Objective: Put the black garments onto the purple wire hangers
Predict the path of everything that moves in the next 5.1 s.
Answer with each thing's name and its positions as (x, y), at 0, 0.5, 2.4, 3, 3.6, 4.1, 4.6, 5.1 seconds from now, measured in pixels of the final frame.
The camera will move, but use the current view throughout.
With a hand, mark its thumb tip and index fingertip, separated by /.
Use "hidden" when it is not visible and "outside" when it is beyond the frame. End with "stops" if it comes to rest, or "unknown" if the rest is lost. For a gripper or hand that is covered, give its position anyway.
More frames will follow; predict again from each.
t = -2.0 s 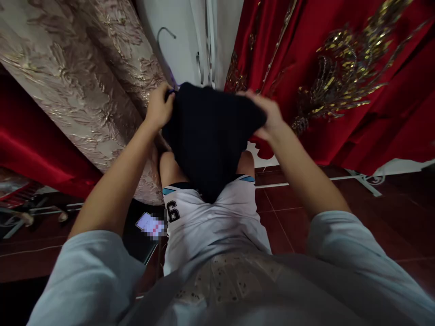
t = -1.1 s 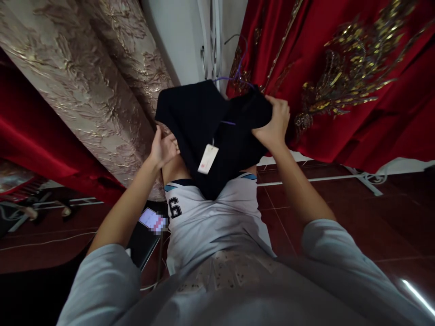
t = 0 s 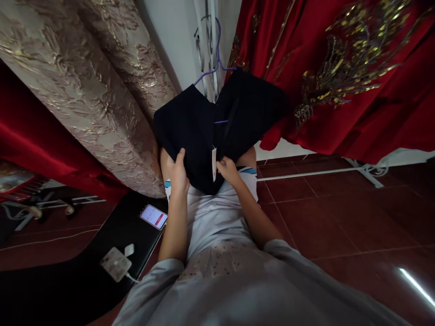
black zip-up top: (214, 127) (214, 127) (224, 144) (222, 151) (214, 161) (210, 150) (227, 126) (216, 132)
left hand: (183, 149)/(180, 144) (221, 171)/(218, 167) unknown
right hand: (215, 163)/(216, 165) (218, 167)/(221, 176) (220, 150)/(220, 151) (222, 132)/(232, 132) (224, 126)/(221, 126) (227, 123)/(230, 127) (278, 76)/(273, 85) (269, 82)/(258, 103)

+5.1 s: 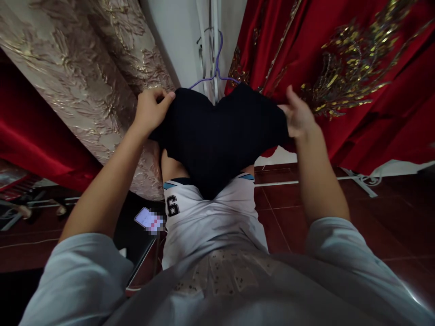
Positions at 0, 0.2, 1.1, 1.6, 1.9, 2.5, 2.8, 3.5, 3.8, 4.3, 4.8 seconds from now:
black zip-up top: (216, 138) (219, 131) (190, 157) (212, 138) (212, 137) (212, 131) (212, 129) (207, 133) (210, 135) (207, 130) (219, 152)
purple wire hanger: (217, 83) (217, 83) (169, 115) (202, 90) stops
left hand: (175, 94)/(168, 104) (181, 91)/(176, 86) (162, 119)/(158, 123) (207, 152)/(210, 133) (208, 138)/(205, 130) (210, 147)/(206, 145) (214, 149)/(207, 147) (217, 168)/(215, 170) (214, 136)/(213, 127) (153, 80)/(154, 85) (190, 146)/(189, 152)
right hand: (269, 93)/(258, 111) (275, 95)/(267, 100) (231, 110)/(232, 123) (283, 91)/(281, 111) (281, 117)/(283, 115) (212, 158)/(218, 163) (210, 158)/(209, 166) (212, 108)/(209, 124) (215, 79)/(211, 104) (201, 142)/(200, 150) (214, 154)/(215, 157)

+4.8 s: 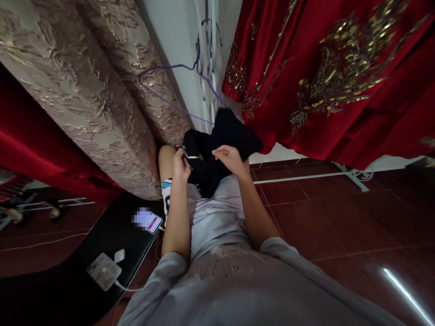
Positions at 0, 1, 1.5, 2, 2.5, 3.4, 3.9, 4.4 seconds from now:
black zip-up top: (217, 149) (208, 155) (205, 153) (218, 128) (216, 129) (199, 144) (182, 158) (213, 138)
purple wire hanger: (194, 83) (194, 83) (194, 83) (194, 83) (194, 83) (151, 87) (172, 108) (211, 88)
left hand: (188, 144)/(188, 150) (168, 153)/(166, 157) (181, 106)/(180, 102) (171, 94)/(169, 90) (173, 96)/(174, 93) (147, 78)/(170, 96) (181, 119)/(182, 121) (177, 99)/(174, 82)
right hand: (213, 152)/(214, 155) (227, 122)/(231, 126) (236, 121)/(235, 119) unknown

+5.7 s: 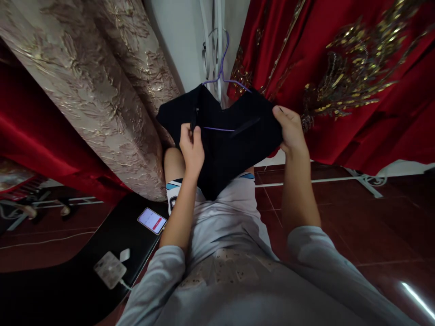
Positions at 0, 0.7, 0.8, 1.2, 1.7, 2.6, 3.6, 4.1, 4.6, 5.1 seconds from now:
black zip-up top: (217, 138) (217, 133) (216, 133) (220, 133) (221, 132) (221, 132) (214, 132) (218, 133) (237, 128) (224, 155)
left hand: (200, 124)/(197, 134) (201, 142)/(199, 149) (201, 141)/(200, 149) (210, 160)/(210, 162) (217, 171)/(218, 163) (216, 167)/(213, 157) (222, 143)/(221, 131) (184, 86)/(185, 90) (192, 138)/(191, 142) (191, 150)/(191, 153)
right hand: (274, 106)/(269, 114) (215, 165)/(221, 177) (213, 165)/(217, 177) (217, 167)/(220, 173) (213, 168)/(220, 167) (215, 168)/(220, 171) (226, 87)/(229, 101) (214, 134)/(218, 141) (239, 148)/(240, 153) (234, 147)/(234, 152)

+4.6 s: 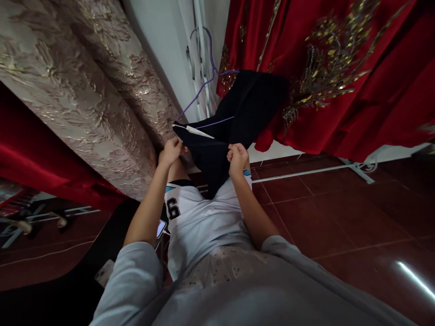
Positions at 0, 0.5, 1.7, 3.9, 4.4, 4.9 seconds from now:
black zip-up top: (228, 127) (217, 155) (210, 162) (211, 171) (204, 157) (212, 162)
purple wire hanger: (214, 89) (214, 89) (214, 89) (236, 156) (200, 122) (196, 125)
left hand: (184, 140)/(184, 144) (184, 152)/(185, 155) (186, 177)/(180, 174) (197, 168)/(204, 164) (161, 142)/(167, 137) (163, 138)/(168, 135)
right hand: (231, 146)/(232, 151) (226, 146)/(227, 150) (206, 126)/(205, 126) unknown

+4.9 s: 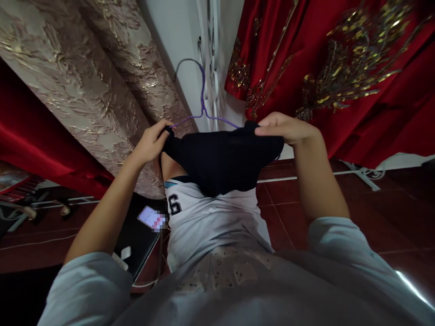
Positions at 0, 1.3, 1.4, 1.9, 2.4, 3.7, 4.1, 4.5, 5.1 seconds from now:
black zip-up top: (217, 159) (208, 147) (210, 146) (213, 138) (168, 164) (214, 127) (212, 128) (210, 126) (210, 130)
purple wire hanger: (204, 120) (181, 106) (185, 106) (195, 80) (148, 111) (205, 83) stops
left hand: (168, 132)/(174, 129) (164, 121)/(163, 116) (166, 118)/(160, 113) (179, 98)/(176, 92) (153, 113)/(157, 123) (207, 161)/(205, 160) (210, 165)/(210, 162) (212, 159)/(196, 146) (218, 163)/(216, 167)
right hand: (252, 130)/(260, 131) (238, 111)/(236, 124) (239, 115)/(239, 125) (256, 114)/(251, 125) (207, 173)/(200, 167) (214, 156)/(216, 164) (210, 161)/(214, 168) (213, 159)/(217, 168) (218, 118)/(218, 128)

